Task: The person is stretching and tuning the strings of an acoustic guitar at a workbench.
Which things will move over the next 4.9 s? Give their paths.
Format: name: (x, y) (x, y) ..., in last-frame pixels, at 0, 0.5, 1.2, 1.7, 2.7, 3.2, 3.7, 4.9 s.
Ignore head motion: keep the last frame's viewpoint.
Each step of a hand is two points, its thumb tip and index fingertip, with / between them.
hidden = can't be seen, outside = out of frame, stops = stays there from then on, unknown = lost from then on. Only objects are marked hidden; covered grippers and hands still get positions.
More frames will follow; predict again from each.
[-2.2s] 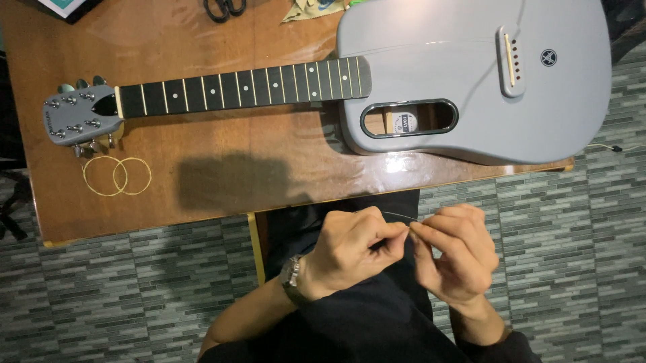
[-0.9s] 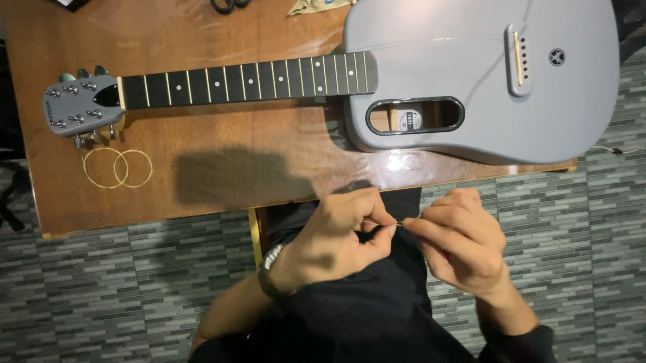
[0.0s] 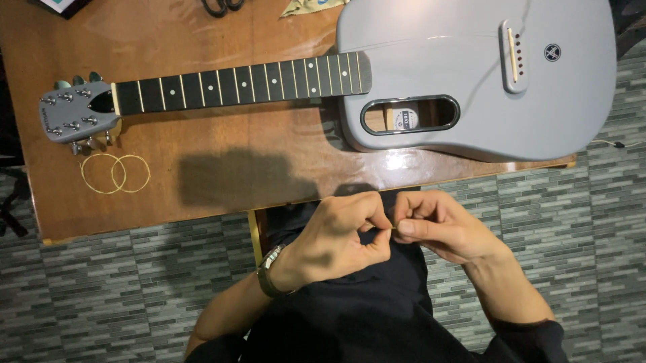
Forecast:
thin bronze guitar string: (394, 228) (393, 218) (390, 223) (394, 236) (381, 234) (380, 234) (381, 228) (402, 234)
left hand: (383, 224)/(387, 228) (376, 215)/(378, 217) (381, 223)/(380, 223) (382, 239)/(383, 236) (377, 226)/(379, 229) (374, 225)/(377, 228) (376, 213)/(376, 215) (396, 227)/(398, 233)
right hand: (399, 226)/(397, 227) (397, 229)/(406, 194) (398, 219)/(395, 224) (398, 232)/(396, 241) (397, 220)/(393, 226) (399, 219)/(392, 228) (408, 222)/(410, 212) (409, 229)/(407, 237)

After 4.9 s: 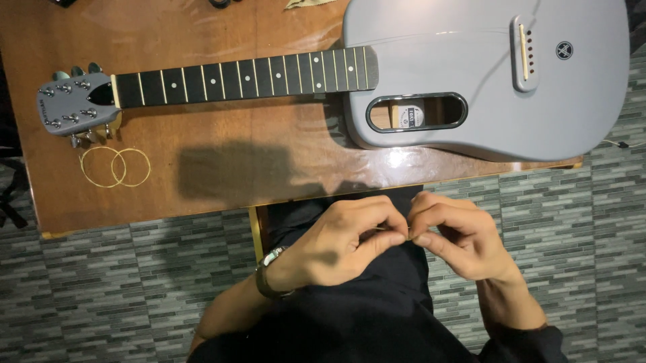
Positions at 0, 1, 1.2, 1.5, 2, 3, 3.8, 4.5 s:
thin bronze guitar string: (407, 236) (401, 227) (405, 227) (403, 225) (404, 230) (407, 226) (403, 223) (410, 226)
left hand: (402, 229)/(404, 234) (400, 220)/(400, 227) (401, 223)/(401, 227) (399, 224)/(393, 230) (399, 228)/(388, 234) (406, 233)/(401, 230) (396, 227)/(378, 239) (406, 232)/(395, 238)
right hand: (414, 231)/(412, 239) (410, 222)/(407, 225) (411, 221)/(413, 222) (411, 230)/(437, 229) (414, 231)/(416, 225) (417, 232)/(421, 228) (406, 239)/(440, 224) (419, 225)/(428, 226)

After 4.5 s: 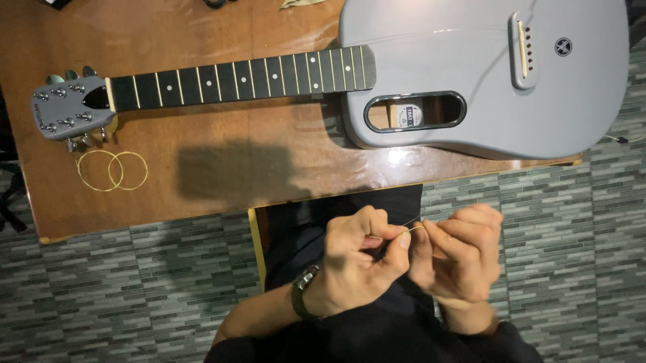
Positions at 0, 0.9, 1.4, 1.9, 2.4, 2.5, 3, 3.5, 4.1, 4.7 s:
thin bronze guitar string: (410, 227) (410, 221) (402, 225) (408, 227) (408, 220) (407, 222) (397, 214) (397, 236) (393, 216) (357, 244)
left hand: (406, 233)/(394, 239) (400, 229)/(385, 240) (389, 224)/(375, 232) (393, 229)/(381, 237) (395, 225)/(404, 219) (391, 220)/(400, 220) (373, 193)/(386, 192) (391, 213)/(398, 217) (383, 191)/(392, 190) (357, 180)/(368, 181)
right hand: (419, 225)/(428, 226) (420, 218)/(431, 223) (419, 229)/(427, 222) (424, 225)/(442, 221) (441, 218)/(448, 216) (441, 217)/(445, 216) (430, 221)/(445, 192) (418, 209)/(416, 206) (419, 194)/(439, 165) (387, 220)/(379, 213)

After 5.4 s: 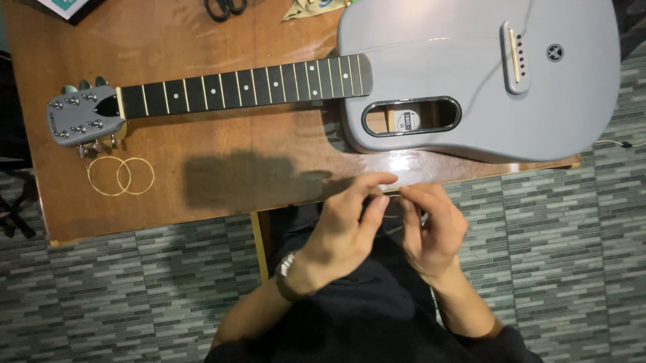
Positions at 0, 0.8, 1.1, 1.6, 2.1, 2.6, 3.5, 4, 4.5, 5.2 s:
thin bronze guitar string: (390, 195) (392, 201) (384, 210) (389, 212) (387, 215) (390, 215) (386, 204) (383, 204) (385, 208) (390, 202)
left hand: (381, 196)/(394, 180) (388, 195)/(393, 191) (380, 196)/(385, 200) (380, 201)/(385, 211) (376, 204)/(382, 217) (378, 210)/(375, 218) (380, 190)/(382, 203) (384, 205)/(384, 200) (380, 204)/(379, 206) (383, 198)/(385, 196)
right hand: (405, 194)/(400, 186) (411, 190)/(412, 173) (398, 198)/(401, 189) (392, 209)/(405, 192) (393, 203)/(396, 197) (405, 200)/(399, 185) (407, 197)/(414, 176) (395, 207)/(390, 214) (400, 203)/(397, 202) (397, 201)/(398, 199)

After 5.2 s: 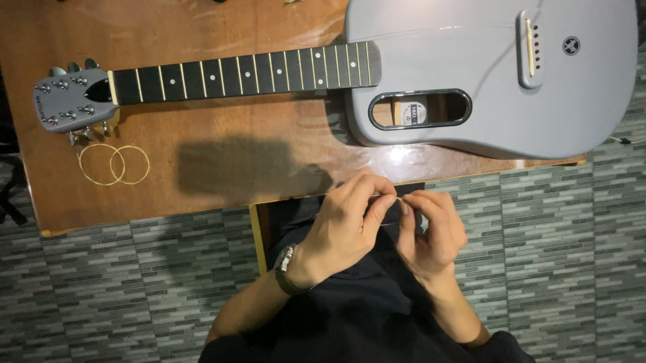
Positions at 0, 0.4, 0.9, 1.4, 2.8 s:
right hand: (405, 199)/(406, 196) (408, 203)/(412, 190) (403, 196)/(399, 197) (400, 210)/(407, 191) (413, 200)/(427, 188)

